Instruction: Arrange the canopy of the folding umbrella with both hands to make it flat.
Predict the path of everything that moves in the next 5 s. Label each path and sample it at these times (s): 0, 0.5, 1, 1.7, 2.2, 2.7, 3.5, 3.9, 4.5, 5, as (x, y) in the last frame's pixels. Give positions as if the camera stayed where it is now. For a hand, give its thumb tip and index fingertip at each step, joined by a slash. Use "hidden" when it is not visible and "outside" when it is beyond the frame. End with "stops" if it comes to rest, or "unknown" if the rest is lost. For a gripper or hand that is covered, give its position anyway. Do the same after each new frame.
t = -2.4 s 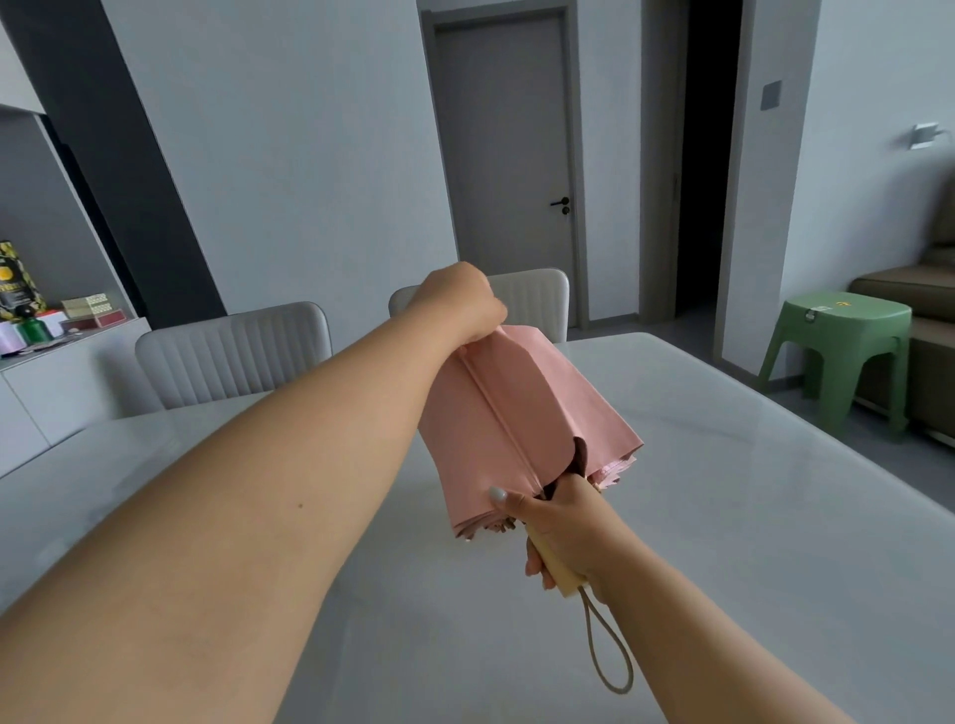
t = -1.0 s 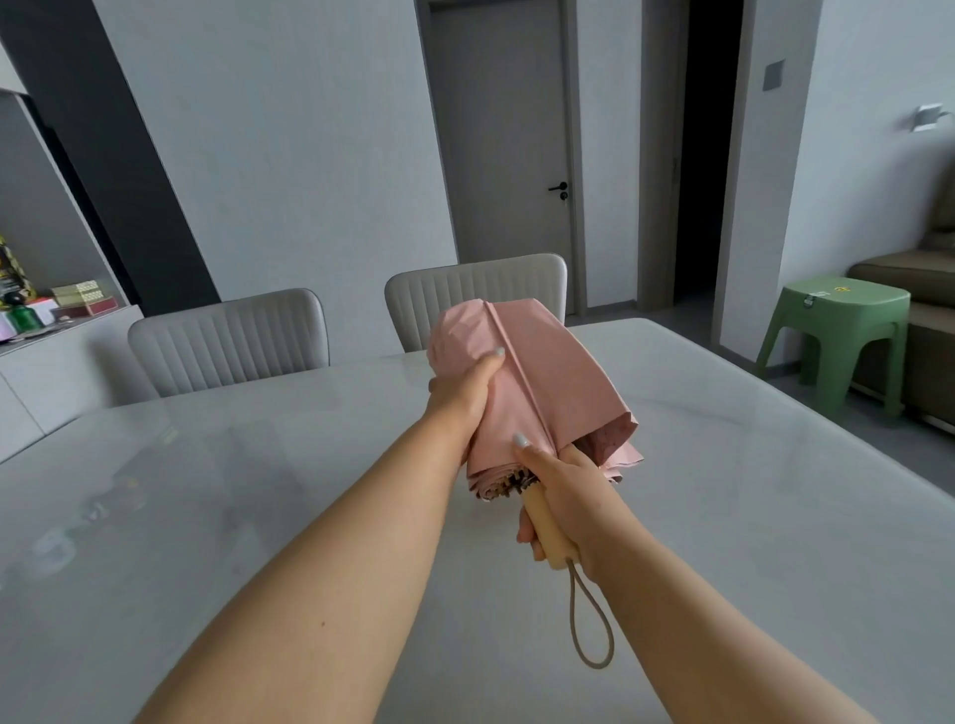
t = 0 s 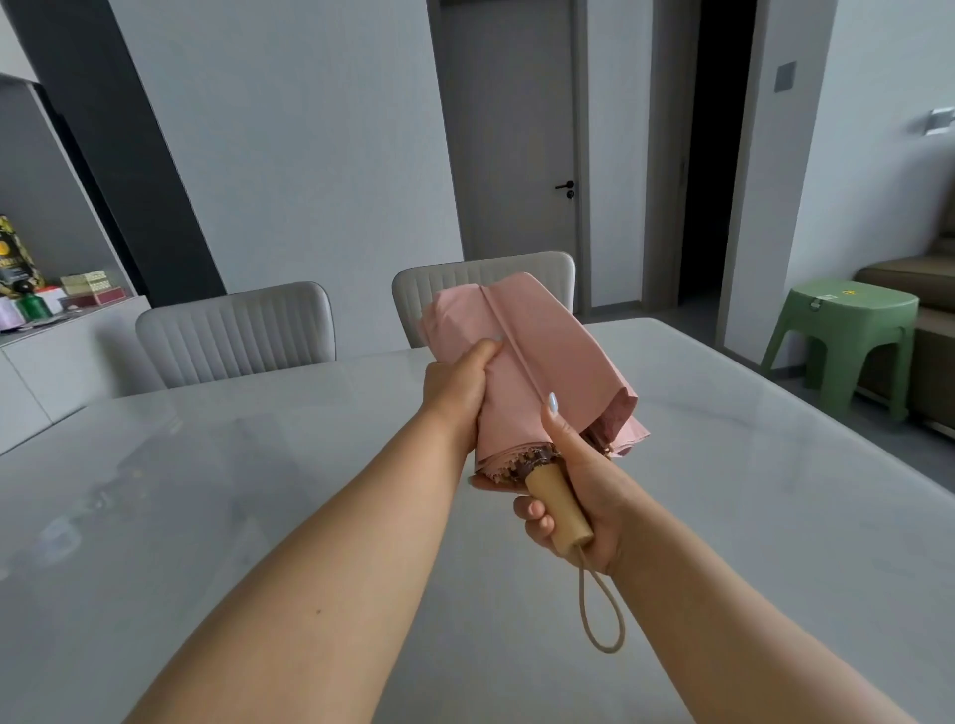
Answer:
pink folding umbrella: (522, 396) (530, 397) (532, 395) (528, 394) (525, 399) (527, 396) (528, 396) (532, 390) (542, 394) (541, 390)
left hand: (502, 337)/(480, 361) (492, 310)/(452, 351) (507, 241)/(485, 283) (503, 232)/(497, 267) (504, 276)/(495, 285) (500, 239)/(495, 267) (487, 250)/(479, 253) (476, 224)/(475, 234) (491, 299)/(513, 298) (448, 331)/(460, 296)
right hand: (535, 398)/(489, 467) (518, 425)/(505, 473) (522, 432)/(526, 470) (510, 444)/(513, 475) (504, 450)/(510, 479) (507, 448)/(511, 479) (507, 450)/(515, 472) (519, 443)/(523, 471) (517, 445)/(525, 465) (534, 421)/(529, 460)

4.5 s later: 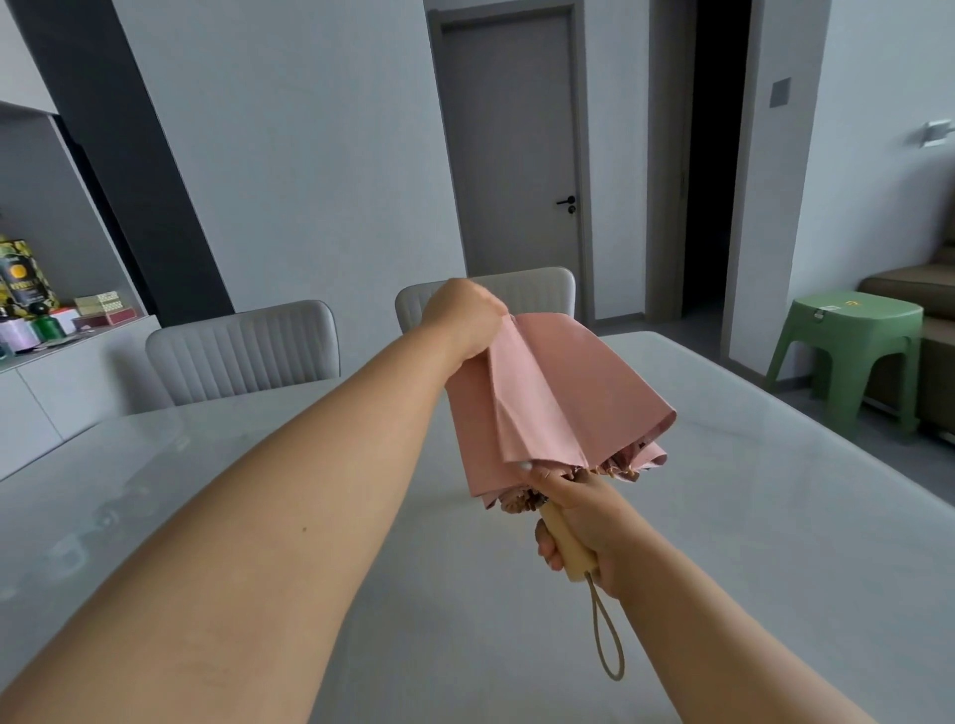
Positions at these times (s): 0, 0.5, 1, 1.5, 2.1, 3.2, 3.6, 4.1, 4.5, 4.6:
pink folding umbrella: (539, 411) (538, 407) (546, 407) (535, 406) (541, 403) (514, 411) stops
left hand: (488, 318)/(510, 317) (446, 350)/(459, 315) (544, 364)/(487, 323) (525, 355)/(489, 351) (538, 355)/(505, 364) (508, 260)/(495, 291) (487, 241)/(489, 280) (487, 278)/(479, 284) (487, 264)/(476, 270) (493, 266)/(479, 273)
right hand: (514, 462)/(522, 481) (529, 438)/(526, 476) (525, 449)/(530, 477) (518, 460)/(511, 483) (526, 466)/(520, 480) (504, 496)/(495, 497) stops

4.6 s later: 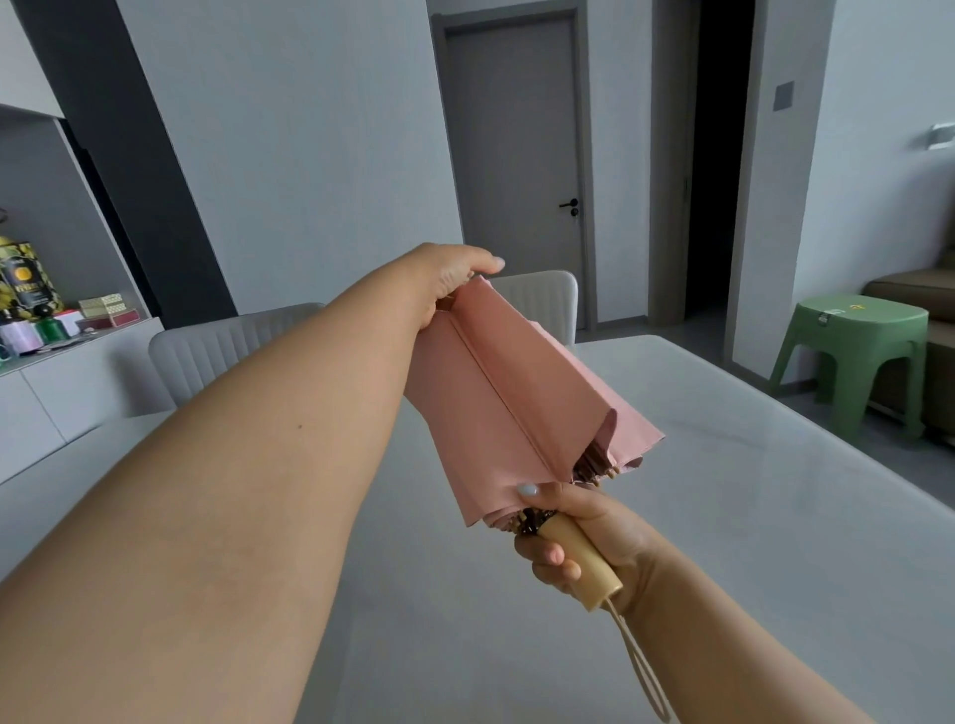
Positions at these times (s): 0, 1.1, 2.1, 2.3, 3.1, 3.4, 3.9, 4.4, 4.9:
pink folding umbrella: (513, 415) (513, 421) (546, 414) (543, 411) (542, 413) (546, 411) (539, 416) (546, 412) (538, 410)
left hand: (495, 270)/(482, 277) (488, 275)/(469, 274) (493, 395)/(479, 347) (491, 401)/(474, 344) (512, 338)/(488, 308) (538, 336)/(467, 315) (527, 352)/(465, 327) (477, 320)/(460, 331) (524, 248)/(491, 284)
right hand: (503, 503)/(498, 507) (502, 517)/(495, 506) (541, 449)/(521, 470) (525, 466)/(523, 467) (515, 483)/(524, 479) (515, 490)/(525, 486) (490, 492)/(503, 478) (522, 494)/(525, 483) (524, 498)/(530, 484)

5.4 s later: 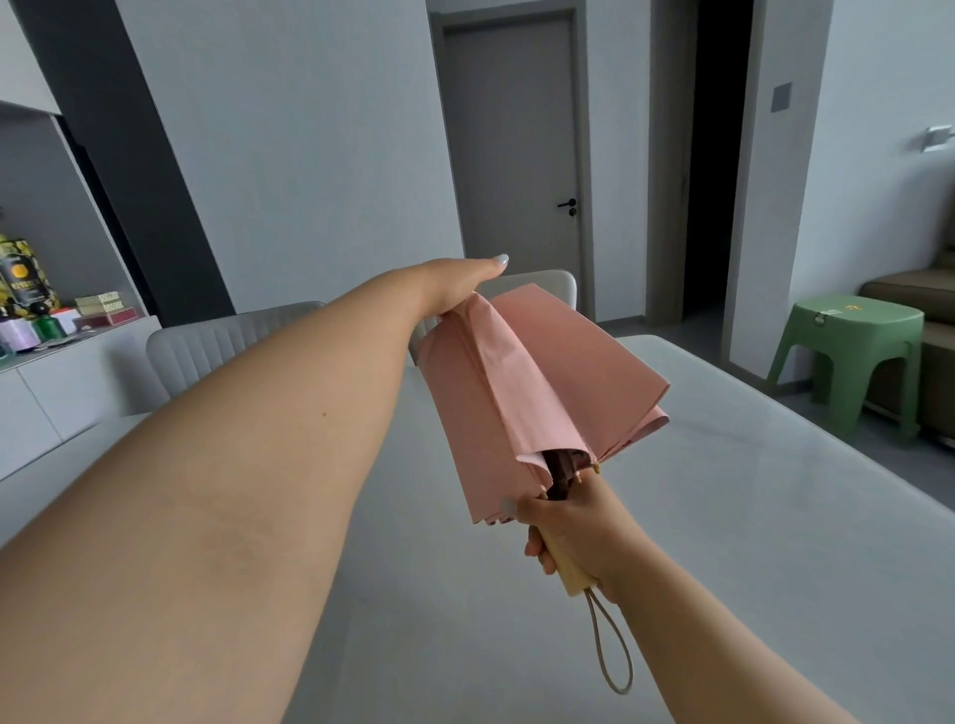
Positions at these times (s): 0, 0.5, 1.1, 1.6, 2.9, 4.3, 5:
pink folding umbrella: (522, 415) (516, 419) (515, 418) (521, 417) (545, 410) (534, 410) (539, 398)
left hand: (511, 254)/(484, 309) (496, 247)/(476, 289) (500, 269)/(496, 283) (480, 252)/(472, 264) (468, 356)/(457, 317) (517, 365)/(516, 381) (475, 260)/(436, 300)
right hand: (513, 505)/(520, 495) (506, 510)/(508, 494) (509, 512)/(509, 503) (510, 503)/(514, 493) (530, 460)/(524, 463) (518, 487)/(511, 477) (526, 479)/(528, 477)

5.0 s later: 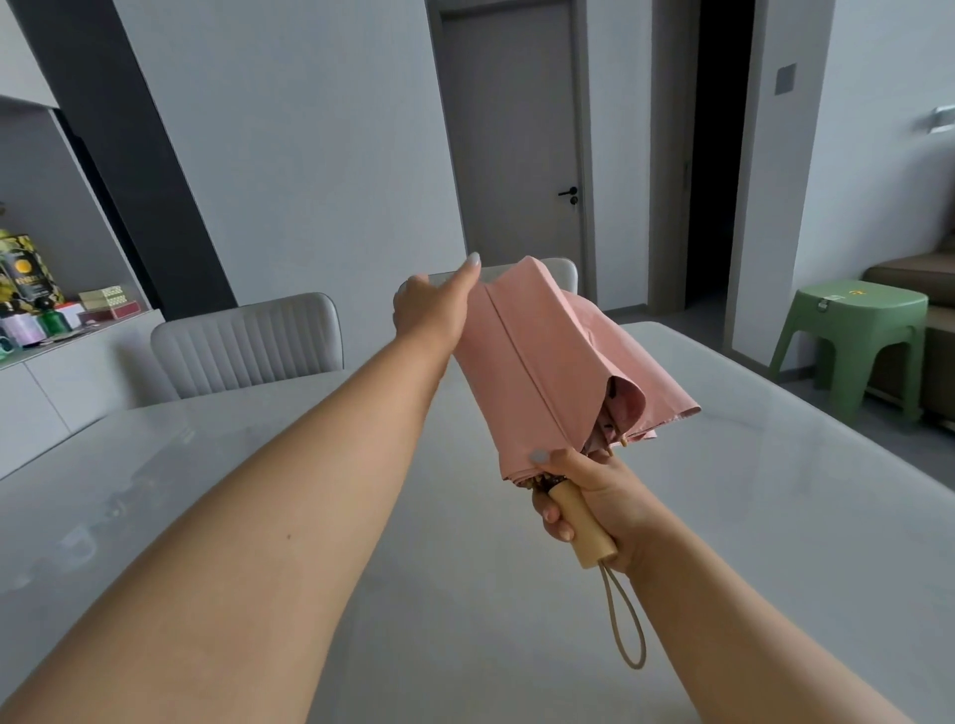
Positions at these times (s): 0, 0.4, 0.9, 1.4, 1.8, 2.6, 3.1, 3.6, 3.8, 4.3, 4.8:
pink folding umbrella: (539, 382) (535, 385) (526, 389) (519, 394) (518, 393) (537, 398) stops
left hand: (474, 245)/(436, 287) (498, 230)/(483, 278) (496, 224)/(492, 256) (485, 254)/(478, 266) (485, 250)/(478, 247) (503, 321)/(493, 322) (487, 344)/(474, 320) (478, 331)/(474, 300) (462, 288)/(465, 281) (467, 286)/(452, 298) (511, 310)/(464, 312)
right hand: (527, 461)/(528, 459) (523, 466)/(518, 460) (519, 476)/(516, 470) (518, 481)/(515, 477) (516, 482)/(512, 481) (520, 477)/(523, 469) (566, 420)/(527, 462) (530, 446)/(529, 456) (528, 449)/(525, 466) (531, 451)/(528, 469) (517, 455)/(523, 460)

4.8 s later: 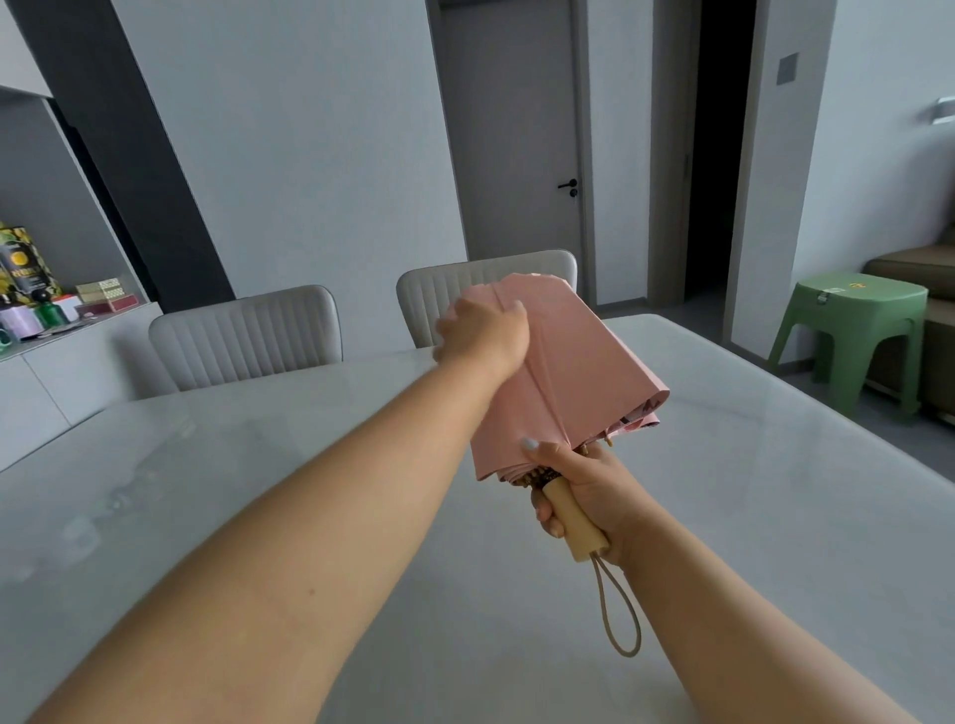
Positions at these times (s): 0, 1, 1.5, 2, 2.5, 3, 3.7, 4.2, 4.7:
pink folding umbrella: (542, 384) (539, 383) (537, 383) (527, 384) (510, 390) (511, 389) (526, 385) (548, 387) (563, 382)
left hand: (510, 301)/(464, 303) (503, 332)/(523, 347) (453, 273)/(454, 303) (502, 247)/(487, 274) (486, 239)/(466, 268) (484, 252)/(470, 258) (502, 232)/(495, 254) (525, 346)/(518, 356) (518, 403)/(501, 355)
right hand: (516, 445)/(523, 450) (514, 460)/(498, 459) (513, 469)/(520, 463) (518, 474)/(518, 460) (513, 482)/(514, 468) (512, 482)/(514, 475) (515, 474)/(517, 464) (517, 465)/(520, 450) (564, 402)/(530, 437)

